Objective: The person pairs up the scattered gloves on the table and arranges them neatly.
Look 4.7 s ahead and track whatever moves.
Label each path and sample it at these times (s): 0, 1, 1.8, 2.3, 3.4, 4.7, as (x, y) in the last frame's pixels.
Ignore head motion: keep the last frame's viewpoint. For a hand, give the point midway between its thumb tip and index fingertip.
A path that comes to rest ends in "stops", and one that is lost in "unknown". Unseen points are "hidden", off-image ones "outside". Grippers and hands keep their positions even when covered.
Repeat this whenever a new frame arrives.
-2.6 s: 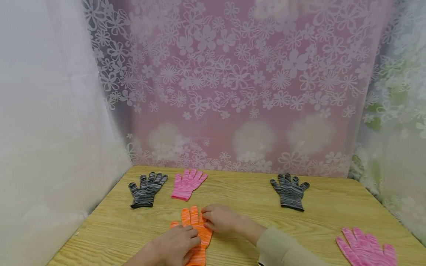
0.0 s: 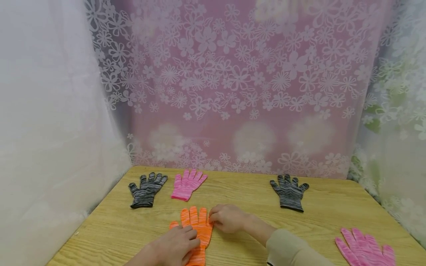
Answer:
right hand: (216, 223) (216, 224) (217, 225) (217, 224) (214, 232) (290, 195)

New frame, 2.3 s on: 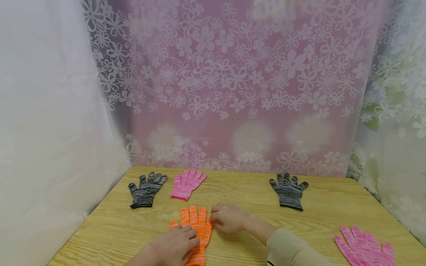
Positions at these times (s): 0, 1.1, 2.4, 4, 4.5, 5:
right hand: (217, 224) (214, 232) (289, 194) unknown

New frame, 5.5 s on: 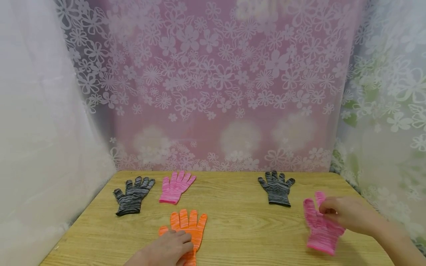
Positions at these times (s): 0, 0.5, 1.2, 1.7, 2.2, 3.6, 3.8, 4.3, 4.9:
pink knit glove: (324, 227) (285, 230) (253, 235) (247, 235) (246, 234) (249, 236) (248, 237) (245, 238) (233, 239)
pink knit glove: (176, 187) (176, 187) (176, 187) (176, 187) (179, 186) (170, 177) (163, 170) (170, 171) (183, 169)
left hand: (197, 257) (197, 260) (187, 219) (175, 188) (174, 194) (169, 177) (165, 170) (172, 169) (184, 168)
right hand: (325, 216) (289, 220) (258, 222) (251, 222) (249, 222) (251, 222) (250, 221) (244, 220) (234, 223)

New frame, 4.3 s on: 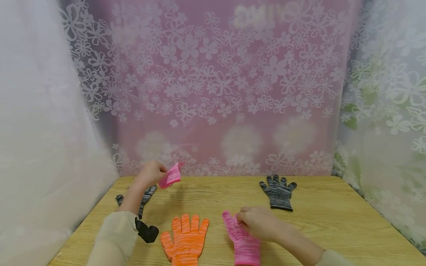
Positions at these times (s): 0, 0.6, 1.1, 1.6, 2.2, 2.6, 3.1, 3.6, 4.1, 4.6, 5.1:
pink knit glove: (245, 241) (234, 243) (231, 243) (232, 240) (233, 238) (235, 243) (235, 243) (235, 243) hidden hidden hidden
pink knit glove: (171, 175) (184, 173) (191, 175) (201, 181) (214, 197) (220, 202) (231, 216) (238, 227) (239, 237) (237, 234) (238, 233)
left hand: (173, 174) (185, 172) (193, 174) (203, 180) (213, 196) (215, 201) (223, 212) (230, 228) (235, 249) outside (240, 261)
right hand: (245, 224) (235, 228) (236, 237) (242, 252) (250, 256) (251, 264) outside outside (253, 265) stops

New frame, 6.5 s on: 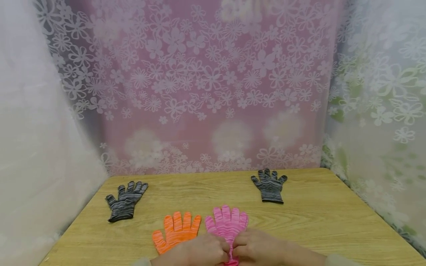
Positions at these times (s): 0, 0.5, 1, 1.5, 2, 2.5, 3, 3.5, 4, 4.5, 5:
left hand: (231, 264) (233, 265) (230, 262) (232, 263) (233, 265) outside stops
right hand: (239, 261) (243, 262) (241, 256) (240, 263) (242, 261) (246, 230) (243, 214) (245, 209) (246, 211) (245, 238) (244, 240)

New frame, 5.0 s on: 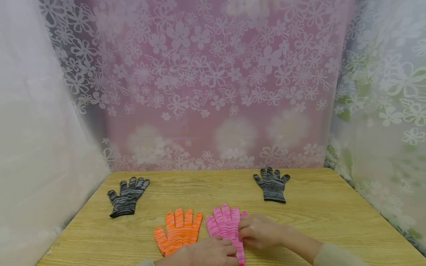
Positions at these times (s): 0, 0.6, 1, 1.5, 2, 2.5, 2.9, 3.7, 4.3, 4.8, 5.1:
right hand: (246, 240) (248, 245) (245, 219) (238, 207) (239, 208) (237, 207) (237, 206) (236, 208) (235, 207) (237, 215) (241, 214)

